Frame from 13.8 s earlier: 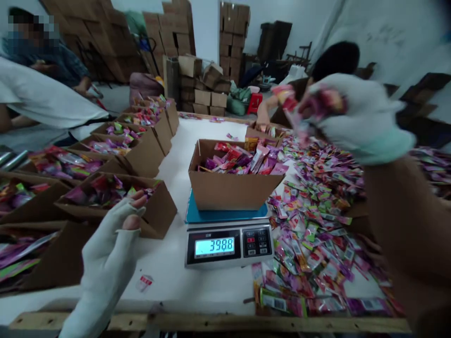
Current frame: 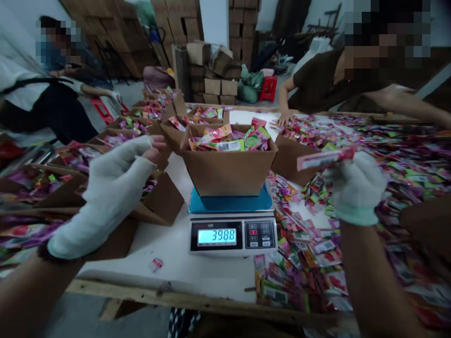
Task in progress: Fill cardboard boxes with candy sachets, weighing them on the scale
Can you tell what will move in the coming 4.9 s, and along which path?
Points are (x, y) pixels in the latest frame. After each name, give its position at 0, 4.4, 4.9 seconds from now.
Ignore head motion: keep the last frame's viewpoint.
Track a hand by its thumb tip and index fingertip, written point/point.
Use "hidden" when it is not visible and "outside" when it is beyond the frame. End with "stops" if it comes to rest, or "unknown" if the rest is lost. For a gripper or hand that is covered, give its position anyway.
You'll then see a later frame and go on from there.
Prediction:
left hand: (160, 149)/(162, 142) (212, 169)/(186, 129) unknown
right hand: (341, 161)/(337, 164) (228, 151)/(224, 135) unknown

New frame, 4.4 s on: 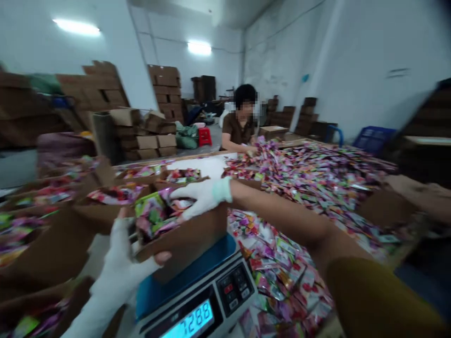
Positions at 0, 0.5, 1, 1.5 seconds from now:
open cardboard box of candy sachets: (183, 233) (190, 228) (197, 224) (197, 224)

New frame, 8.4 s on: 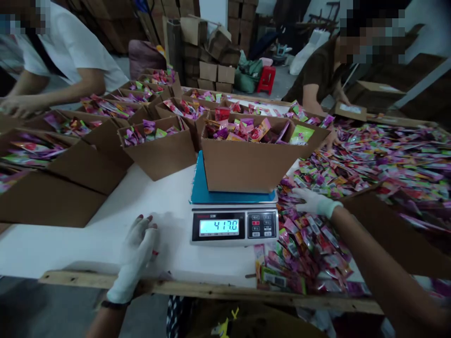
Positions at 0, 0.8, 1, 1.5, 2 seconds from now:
right hand: (297, 190)/(294, 185) (267, 93)/(266, 101) unknown

